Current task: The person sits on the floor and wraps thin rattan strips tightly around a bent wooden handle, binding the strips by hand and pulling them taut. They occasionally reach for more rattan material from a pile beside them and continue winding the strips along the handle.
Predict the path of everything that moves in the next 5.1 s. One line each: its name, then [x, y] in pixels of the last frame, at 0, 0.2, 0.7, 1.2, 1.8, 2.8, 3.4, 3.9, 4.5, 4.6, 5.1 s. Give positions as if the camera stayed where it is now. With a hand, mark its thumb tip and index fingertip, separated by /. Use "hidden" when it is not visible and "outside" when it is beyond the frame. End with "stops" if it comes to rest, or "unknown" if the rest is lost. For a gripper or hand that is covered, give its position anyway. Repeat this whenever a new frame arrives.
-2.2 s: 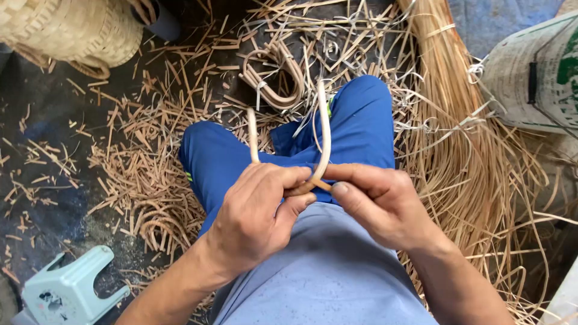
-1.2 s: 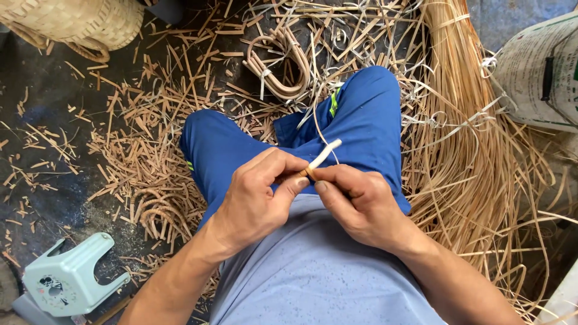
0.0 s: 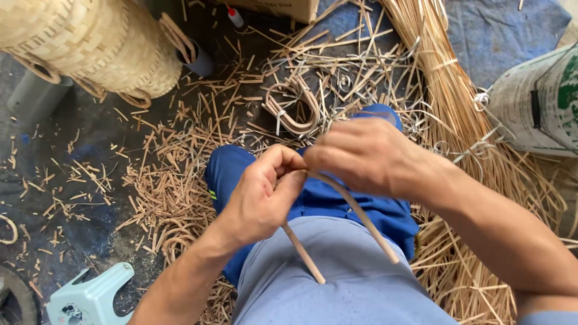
U-shaped wooden handle: [305, 172] [301, 150] [295, 153] [304, 178] [304, 172] [297, 168] [301, 172] [306, 174] [308, 162] stops
thin rattan strip: [308, 170] [316, 165] [307, 169] [317, 191] [310, 182] [303, 155] [311, 185] [313, 187] [313, 171] [313, 172] [313, 176]
left hand: [302, 174]/[305, 170] [298, 158]/[299, 151] [284, 157]/[293, 148] [300, 178]/[306, 173] [300, 173]/[305, 164] [295, 170]/[297, 165] [296, 177]/[304, 168] [298, 177]/[305, 170] [304, 165]/[304, 153] [301, 162]/[302, 146] [298, 166]/[304, 155]
right hand: [316, 172]/[313, 160] [343, 199]/[342, 194] [318, 193]/[317, 196] [327, 211]/[329, 212] [329, 212]/[318, 196] [309, 147]/[306, 138] [321, 206]/[320, 198] [317, 186]/[314, 188] [330, 209]/[316, 184] [325, 198]/[320, 174] [326, 194]/[314, 178]

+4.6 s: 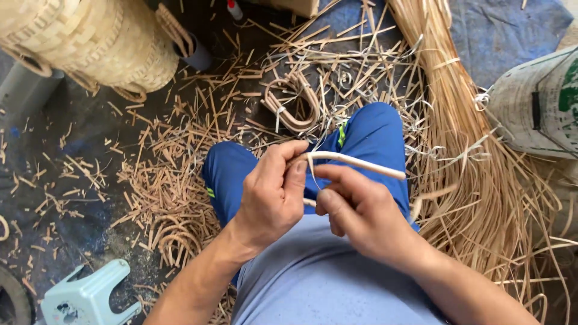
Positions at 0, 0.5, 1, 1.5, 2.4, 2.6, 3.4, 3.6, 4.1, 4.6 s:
U-shaped wooden handle: [304, 157] [304, 160] [312, 163] [312, 160] [325, 179] [327, 169] [317, 162] [323, 172] [323, 170] [341, 170]
thin rattan strip: [312, 172] [312, 175] [322, 154] [322, 174] [334, 162] [332, 167] [325, 179] [371, 225] [329, 154] [357, 155]
left hand: [300, 161]/[301, 145] [297, 165]/[303, 154] [306, 164]/[311, 156] [305, 163]/[314, 156] [324, 182]/[324, 177] [320, 168]/[326, 162] [312, 165]/[318, 161] [319, 174]/[327, 169] [323, 174]/[327, 170] [339, 171]/[339, 163]
right hand: [324, 198]/[319, 173] [325, 193]/[313, 177] [328, 172]/[328, 160] [331, 186]/[329, 190] [341, 157]/[343, 155] [354, 182]/[342, 169] [328, 191]/[317, 192] [330, 182]/[331, 187] [343, 159]/[337, 144] [398, 122]/[389, 113]

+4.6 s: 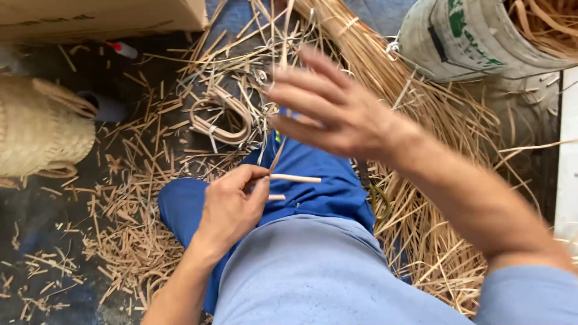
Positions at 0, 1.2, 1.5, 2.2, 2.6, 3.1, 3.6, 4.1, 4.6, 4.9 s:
U-shaped wooden handle: [268, 177] [265, 179] [266, 188] [253, 191] [275, 197] [280, 206] [281, 199] [283, 197] [284, 191] [283, 190]
thin rattan strip: [277, 156] [274, 151] [274, 161] [266, 167] [285, 192] [293, 191] [291, 197] [289, 194] [290, 188] [289, 187]
yellow-handled scissors: [374, 194] [353, 175] [308, 168] [365, 144] [334, 149] stops
left hand: [265, 179]/[264, 170] [266, 179]/[269, 171] [268, 187]/[271, 181] [258, 191]/[259, 182] [278, 198]/[283, 187] [279, 211]/[283, 204] [281, 204]/[284, 195] [280, 200]/[282, 190] [281, 192]/[282, 183] [281, 191]/[282, 182]
right hand: [289, 115]/[272, 113] [357, 189]/[372, 164] [319, 189]/[333, 162] [368, 161]/[382, 158] [295, 199]/[292, 189] [301, 175]/[293, 173] [308, 189]/[307, 191] [299, 191]/[296, 190] [298, 181]/[296, 182] [299, 188]/[290, 183]

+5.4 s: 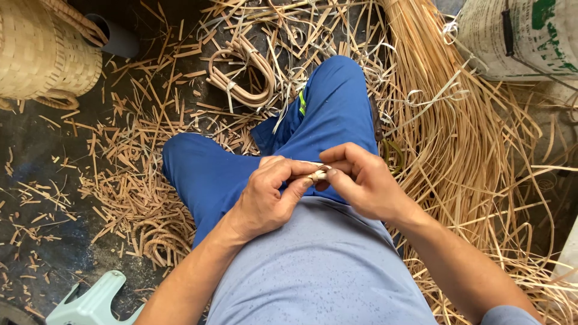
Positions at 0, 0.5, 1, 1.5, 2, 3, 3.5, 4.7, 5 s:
U-shaped wooden handle: [312, 178] [315, 179] [323, 189] [309, 182] [318, 183] [311, 172] [312, 178] [317, 160] [316, 164]
thin rattan strip: [320, 174] [323, 177] [327, 187] [322, 183] [330, 186] [324, 164] [320, 173] [321, 161] [317, 170]
left hand: [310, 182]/[317, 170] [317, 182]/[318, 172] [315, 194]/[323, 183] [305, 186]/[308, 179] [316, 188]/[318, 181] [313, 178]/[314, 165] [312, 182]/[314, 168] [309, 175]/[312, 154] [305, 174]/[311, 158]
right hand: [329, 173]/[322, 162] [332, 177]/[337, 175] [334, 189]/[345, 206] [340, 171]/[340, 154] [331, 174]/[328, 182] [329, 170]/[322, 165] [328, 177]/[325, 162] [314, 180]/[321, 189] [315, 183]/[322, 192]

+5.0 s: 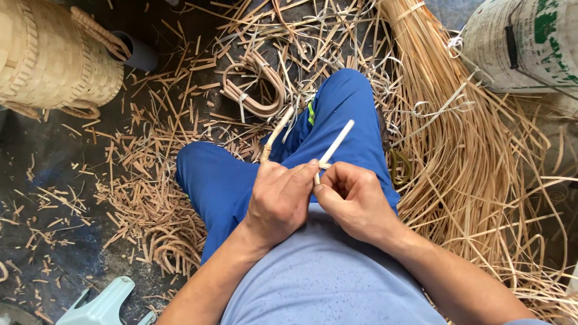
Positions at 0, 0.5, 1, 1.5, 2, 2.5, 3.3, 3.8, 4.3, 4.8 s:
U-shaped wooden handle: [319, 167] [319, 181] [318, 188] [308, 183] [311, 177] [304, 179] [290, 194] [318, 221] [305, 215] [300, 195]
thin rattan strip: [320, 173] [317, 192] [315, 195] [308, 192] [312, 189] [303, 185] [284, 203] [319, 236] [302, 225] [303, 207]
left hand: [309, 177]/[314, 161] [313, 189]/[318, 176] [313, 192]/[314, 186] [306, 188]/[307, 180] [313, 189]/[316, 178] [306, 183]/[303, 171] [291, 204]/[294, 183] [318, 241]/[315, 220] [303, 228]/[299, 208] [300, 206]/[292, 199]
right hand: [318, 187]/[325, 196] [326, 183]/[327, 176] [330, 179]/[338, 197] [321, 175]/[327, 190] [322, 165]/[333, 183] [316, 172]/[323, 185] [305, 197]/[302, 194] [334, 222]/[332, 219] [320, 215]/[323, 212] [311, 191]/[306, 184]

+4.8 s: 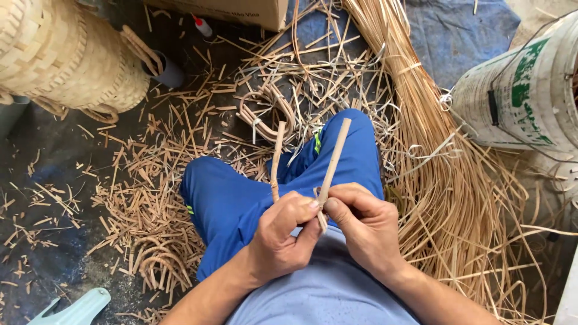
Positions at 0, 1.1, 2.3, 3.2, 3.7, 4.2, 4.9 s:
U-shaped wooden handle: [320, 208] [280, 281] [282, 278] [291, 287] [284, 287] [298, 290] [294, 265]
thin rattan strip: [322, 219] [266, 249] [266, 244] [283, 260] [284, 254] [293, 263] [310, 280]
left hand: [319, 218]/[318, 207] [254, 259]/[264, 239] [262, 263]/[261, 238] [270, 258]/[269, 257] [270, 260]/[272, 244] [292, 285]/[277, 271] [298, 262]/[292, 226]
right hand: [328, 206]/[324, 200] [276, 244]/[283, 254] [280, 239]/[287, 248] [317, 259]/[349, 242] [293, 258]/[313, 249] [311, 295]/[345, 284] [312, 283]/[292, 264]

